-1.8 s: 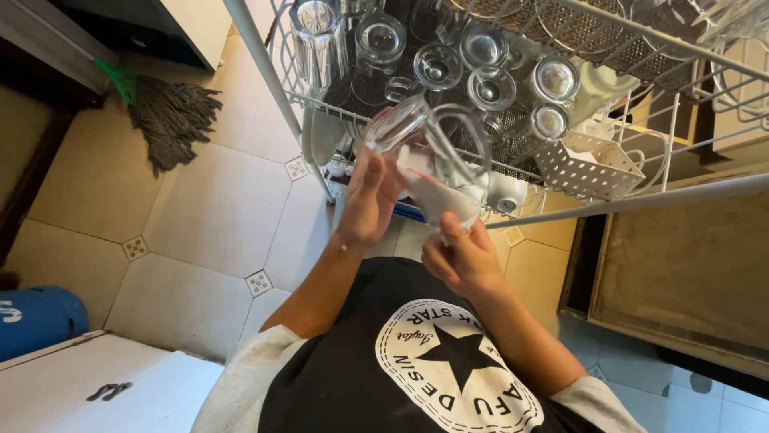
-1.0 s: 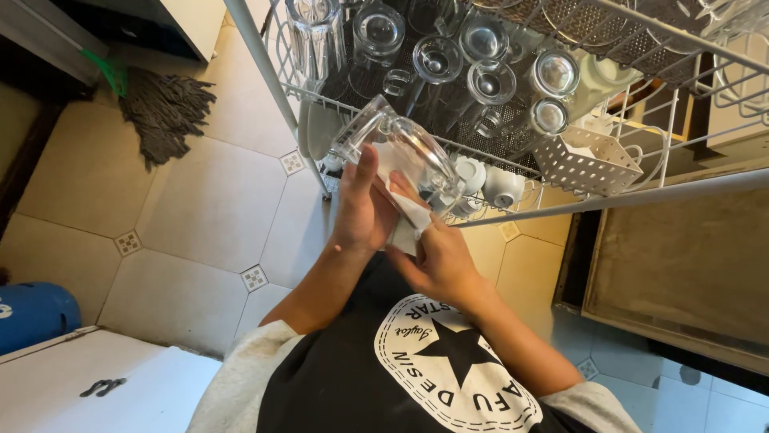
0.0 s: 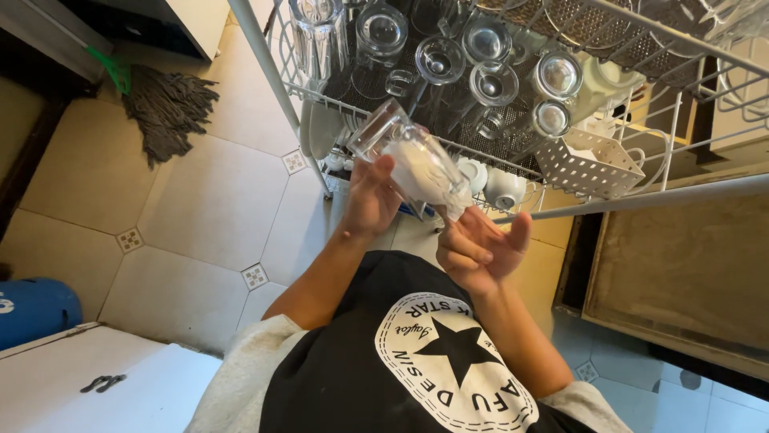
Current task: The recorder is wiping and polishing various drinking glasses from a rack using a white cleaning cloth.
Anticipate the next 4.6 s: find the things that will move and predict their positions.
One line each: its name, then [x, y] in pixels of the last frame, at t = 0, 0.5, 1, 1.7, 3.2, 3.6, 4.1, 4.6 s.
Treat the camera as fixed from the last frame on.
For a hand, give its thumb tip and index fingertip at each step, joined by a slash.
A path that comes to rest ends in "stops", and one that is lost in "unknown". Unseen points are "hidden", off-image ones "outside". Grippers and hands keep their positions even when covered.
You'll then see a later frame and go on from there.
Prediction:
clear glass mug with handle: [411, 160] [421, 165] [410, 173] [415, 179] [422, 178] [421, 184] [425, 201] [465, 175]
white cleaning cloth: [424, 174] [433, 182] [414, 197] [408, 208] [426, 205] [428, 211] [440, 212] [463, 193]
left hand: [387, 158]/[397, 114] [386, 165]/[418, 118] [391, 147]/[395, 133] [390, 150]/[394, 131] [398, 149]/[411, 141] [402, 162]/[404, 130] [391, 199]/[424, 145] [410, 148]/[443, 137]
right hand: [527, 214]/[445, 187] [460, 207]/[454, 206] [404, 225]/[404, 183] [384, 255]/[393, 184] [415, 233]/[413, 202] [433, 276]/[413, 207] [508, 226]/[437, 221] [458, 218]/[441, 201]

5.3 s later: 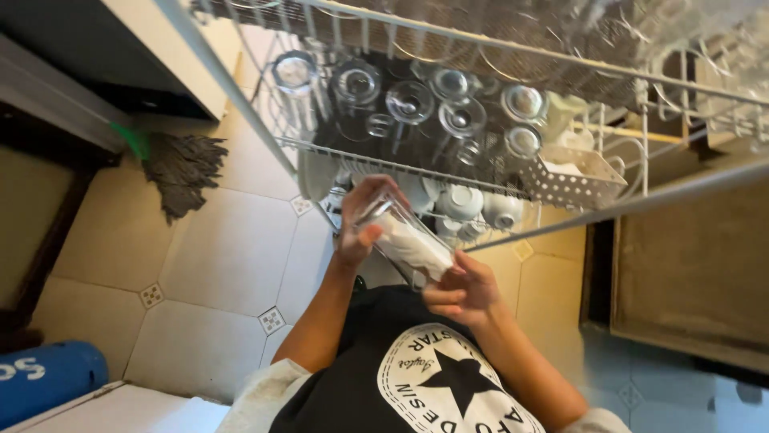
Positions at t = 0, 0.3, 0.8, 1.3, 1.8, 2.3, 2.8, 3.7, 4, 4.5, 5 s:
clear glass mug with handle: [404, 237] [406, 218] [392, 219] [391, 228] [395, 228] [392, 241] [420, 222] [416, 223] [414, 226] [407, 228] [396, 232]
white cleaning cloth: [413, 247] [416, 230] [389, 241] [399, 246] [406, 238] [399, 259] [424, 231] [420, 242] [419, 245] [405, 247] [383, 240]
left hand: [376, 224]/[390, 183] [372, 215]/[376, 161] [365, 194]/[366, 177] [363, 203]/[368, 178] [364, 206]/[369, 174] [356, 216]/[377, 181] [372, 212]/[401, 174] [392, 211]/[411, 172] [378, 231]/[408, 166] [386, 199]/[396, 177] [368, 204]/[377, 173]
right hand: [456, 253]/[415, 256] [432, 247]/[408, 257] [388, 303]/[381, 250] [441, 296]/[391, 251] [452, 275]/[407, 252] [436, 296]/[390, 272] [435, 263]/[407, 252] [454, 294]/[411, 247] [452, 260]/[416, 244] [403, 277]/[390, 227] [400, 327]/[380, 239]

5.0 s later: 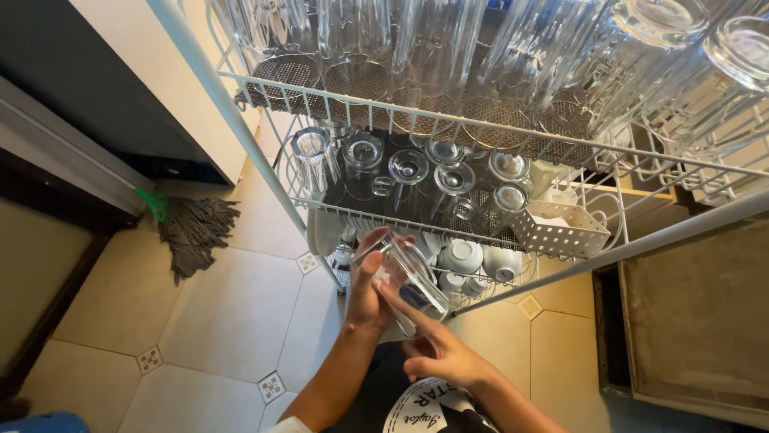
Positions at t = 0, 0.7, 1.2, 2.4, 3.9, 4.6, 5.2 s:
clear glass mug with handle: [401, 281] [401, 280] [402, 285] [400, 273] [418, 271] [406, 283] [394, 275]
white cleaning cloth: [389, 289] [404, 295] [405, 302] [396, 293] [420, 286] [394, 291] [386, 287]
left hand: [376, 255]/[384, 229] [373, 263]/[384, 228] [373, 267]/[388, 232] [365, 254]/[398, 246] [385, 255]/[408, 228] [382, 253]/[387, 253] [368, 249]/[368, 236]
right hand: [405, 372]/[386, 289] [434, 341]/[402, 303] [438, 358]/[395, 310] [393, 340]/[387, 277] [439, 305]/[422, 300] [399, 342]/[397, 291] [397, 344]/[400, 297]

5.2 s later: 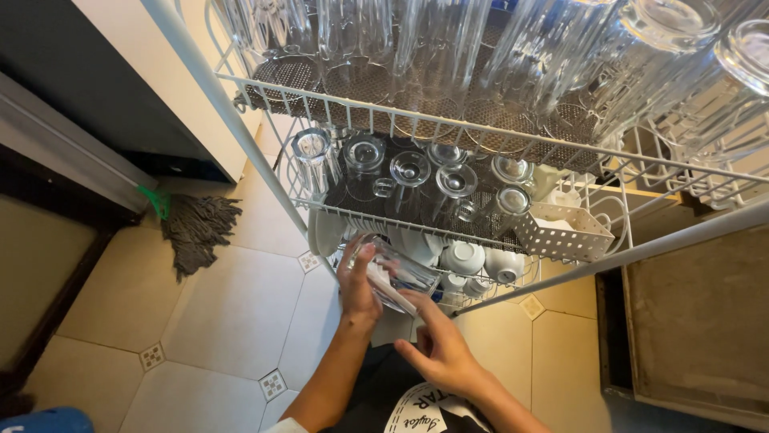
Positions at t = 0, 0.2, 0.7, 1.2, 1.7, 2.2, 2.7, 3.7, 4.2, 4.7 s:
clear glass mug with handle: [395, 274] [396, 275] [398, 278] [411, 288] [438, 269] [412, 281] [405, 281] [398, 277] [405, 277] [396, 276]
white cleaning cloth: [387, 286] [386, 288] [392, 291] [409, 288] [424, 277] [400, 289] [398, 293] [396, 292] [405, 300] [398, 301]
left hand: [369, 248]/[370, 235] [368, 248]/[369, 234] [377, 255]/[373, 234] [393, 269]/[389, 238] [404, 268]/[386, 233] [411, 262]/[406, 243] [401, 262]/[400, 246] [390, 262]/[390, 239] [399, 263]/[395, 238] [384, 262]/[386, 239]
right hand: [398, 344]/[401, 297] [397, 353]/[398, 294] [422, 362]/[404, 296] [485, 332]/[419, 290] [429, 318]/[428, 277] [404, 340]/[401, 284] [395, 341]/[391, 286] [420, 343]/[402, 295] [419, 359]/[401, 295] [413, 361]/[393, 296]

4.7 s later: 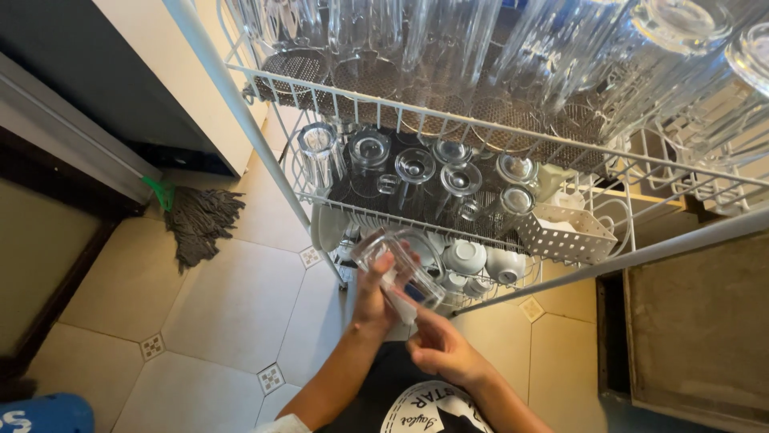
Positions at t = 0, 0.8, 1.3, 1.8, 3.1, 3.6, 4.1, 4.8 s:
white cleaning cloth: [399, 298] [397, 294] [398, 293] [396, 298] [401, 286] [401, 287] [398, 281] [406, 282]
right hand: [414, 358]/[395, 294] [415, 360]/[393, 288] [438, 347]/[401, 296] [400, 357]/[392, 307] [467, 312]/[404, 277] [411, 338]/[397, 291] [406, 347]/[391, 294] [453, 337]/[408, 296]

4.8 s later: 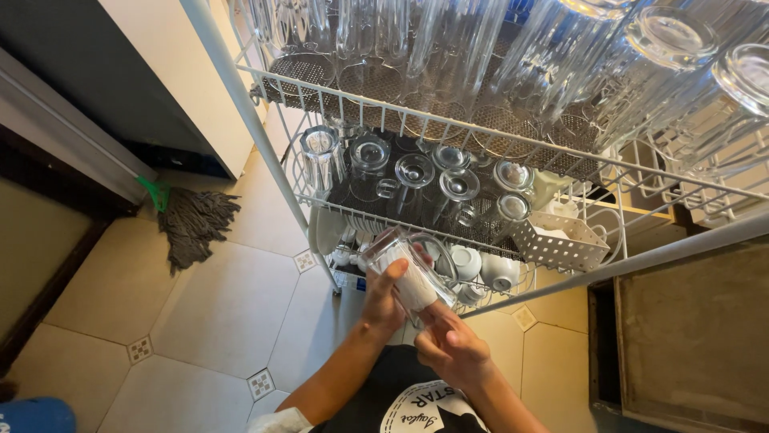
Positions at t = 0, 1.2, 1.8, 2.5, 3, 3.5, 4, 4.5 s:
clear glass mug with handle: [407, 273] [396, 269] [397, 268] [418, 268] [398, 260] [381, 256] [394, 261] [395, 266]
white cleaning cloth: [408, 281] [395, 285] [410, 286] [425, 280] [411, 282] [468, 284] [420, 284] [406, 276]
left hand: [403, 263]/[401, 235] [379, 250]/[395, 238] [379, 258]/[391, 235] [391, 268]/[409, 234] [381, 261]/[400, 235] [354, 243]/[392, 236] [370, 245]/[411, 242] [370, 246]/[408, 239]
right hand: [454, 336]/[409, 295] [397, 371]/[391, 306] [473, 328]/[418, 300] [440, 317]/[428, 305] [436, 310]/[424, 314] [469, 300]/[463, 291] [418, 329]/[418, 291] [402, 334]/[404, 282]

